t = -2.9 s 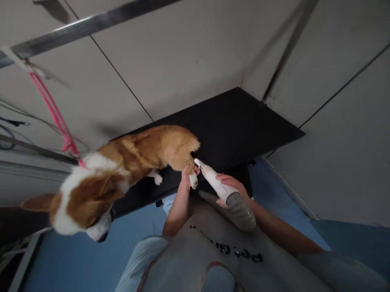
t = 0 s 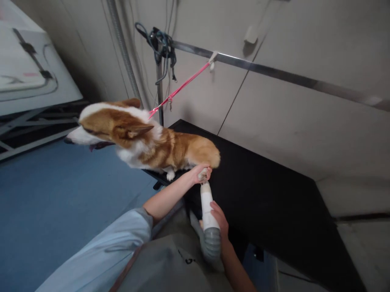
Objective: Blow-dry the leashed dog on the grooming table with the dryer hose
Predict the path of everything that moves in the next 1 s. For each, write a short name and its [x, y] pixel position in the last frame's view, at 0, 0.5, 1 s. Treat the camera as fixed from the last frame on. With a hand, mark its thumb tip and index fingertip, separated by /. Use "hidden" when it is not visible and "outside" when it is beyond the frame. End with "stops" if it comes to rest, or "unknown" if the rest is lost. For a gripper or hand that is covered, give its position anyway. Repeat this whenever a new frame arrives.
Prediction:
white dryer nozzle with gray hose: [209, 213] [213, 218] [218, 224]
left hand: [210, 166]/[208, 165] [196, 167]/[198, 173] [195, 165]/[202, 168]

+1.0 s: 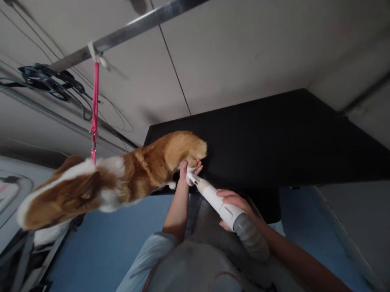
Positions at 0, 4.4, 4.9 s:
white dryer nozzle with gray hose: [225, 209] [182, 155] [167, 168]
tan and white corgi dog: [135, 174] [147, 150] [147, 150]
left hand: [186, 161]/[195, 158] [193, 181]/[195, 176] [175, 202]/[171, 196]
right hand: [219, 223]/[223, 201] [177, 158]/[178, 152] [163, 173]/[163, 166]

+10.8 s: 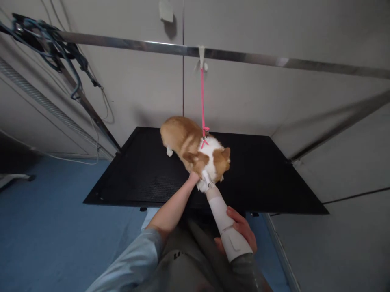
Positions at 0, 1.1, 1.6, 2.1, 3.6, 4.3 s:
white dryer nozzle with gray hose: hidden [199, 218] [223, 203] [247, 193] [240, 199] [211, 221]
tan and white corgi dog: hidden [172, 147] [184, 149] [185, 151] [188, 151] [186, 148]

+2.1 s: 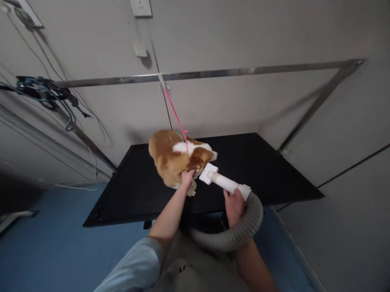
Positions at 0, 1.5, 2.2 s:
white dryer nozzle with gray hose: [236, 189] [226, 195] [200, 220]
left hand: [196, 169]/[192, 174] [174, 173]/[167, 177] [174, 175]/[168, 180]
right hand: [233, 190]/[238, 185] [221, 200]/[227, 187] [199, 226]/[194, 222]

